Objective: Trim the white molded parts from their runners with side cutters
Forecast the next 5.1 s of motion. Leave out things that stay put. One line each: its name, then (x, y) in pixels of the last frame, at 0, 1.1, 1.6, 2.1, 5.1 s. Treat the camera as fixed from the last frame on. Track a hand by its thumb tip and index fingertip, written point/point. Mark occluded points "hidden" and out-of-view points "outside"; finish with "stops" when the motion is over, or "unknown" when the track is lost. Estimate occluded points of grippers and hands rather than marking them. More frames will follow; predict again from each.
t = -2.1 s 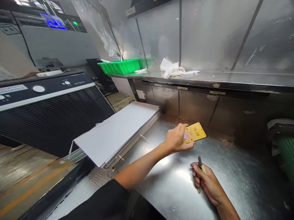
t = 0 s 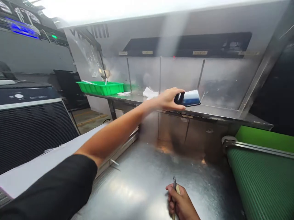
smartphone: (188, 98) (187, 104) (187, 104) (187, 104) hidden
white molded frame with runner: hidden outside outside outside (142, 154)
left hand: (183, 109)/(184, 94) (171, 177)/(172, 188) (158, 168)/(159, 177) (157, 173)/(160, 177) (143, 158)/(151, 155)
right hand: (169, 185)/(167, 190) (242, 188)/(233, 180) outside outside unknown

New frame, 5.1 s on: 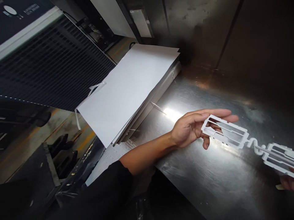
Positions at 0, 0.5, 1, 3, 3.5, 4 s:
white molded frame with runner: (257, 147) (257, 145) (271, 153) (267, 151) (272, 157) (257, 157)
white molded rectangular frame: (225, 132) (228, 131) (219, 128) (220, 126) (220, 130) (225, 144)
left hand: (209, 117)/(231, 114) (209, 116)/(229, 113) (208, 113)/(224, 113) (196, 101)/(232, 128) (202, 107)/(245, 129) (207, 126)/(250, 135)

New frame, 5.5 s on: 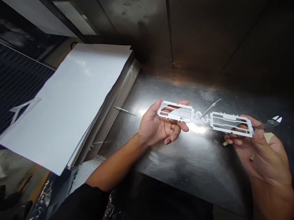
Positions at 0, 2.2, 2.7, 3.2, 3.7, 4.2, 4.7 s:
side cutters with pale handles: (266, 127) hidden hidden hidden (206, 136) stops
white molded frame with runner: (204, 119) (203, 119) (209, 121) (206, 114) (213, 126) (214, 129) (214, 129)
white molded rectangular frame: (175, 112) (175, 115) (181, 120) (177, 121) (184, 130) (186, 131) (186, 131)
left hand: (163, 98)/(188, 102) (156, 100)/(193, 104) (185, 122)/(188, 111) (188, 123)/(183, 114) (192, 132)/(190, 122) stops

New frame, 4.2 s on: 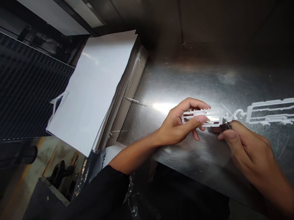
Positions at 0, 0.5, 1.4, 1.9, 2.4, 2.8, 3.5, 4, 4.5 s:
side cutters with pale handles: (226, 126) (226, 126) (198, 138) (245, 129) (289, 127) (244, 121) (237, 122) stops
white molded frame with runner: (241, 115) (240, 115) (214, 115) (201, 99) (218, 116) (215, 103) (222, 111) stops
white molded rectangular frame: (202, 118) (202, 118) (180, 138) stops
left hand: (212, 120)/(208, 110) (213, 120)/(208, 110) (212, 119)/(201, 125) (213, 118)/(205, 115) (207, 111)/(198, 108) (200, 101)/(192, 100) (206, 106)/(196, 105) (206, 109)/(198, 107) (207, 109)/(198, 107)
right hand: (224, 130)/(223, 140) (224, 130)/(225, 142) (193, 145)/(205, 147) (217, 126)/(222, 118) (254, 119)/(260, 108) (237, 126)/(255, 101) (233, 127)/(253, 99) (234, 127)/(257, 98) (230, 127)/(259, 98)

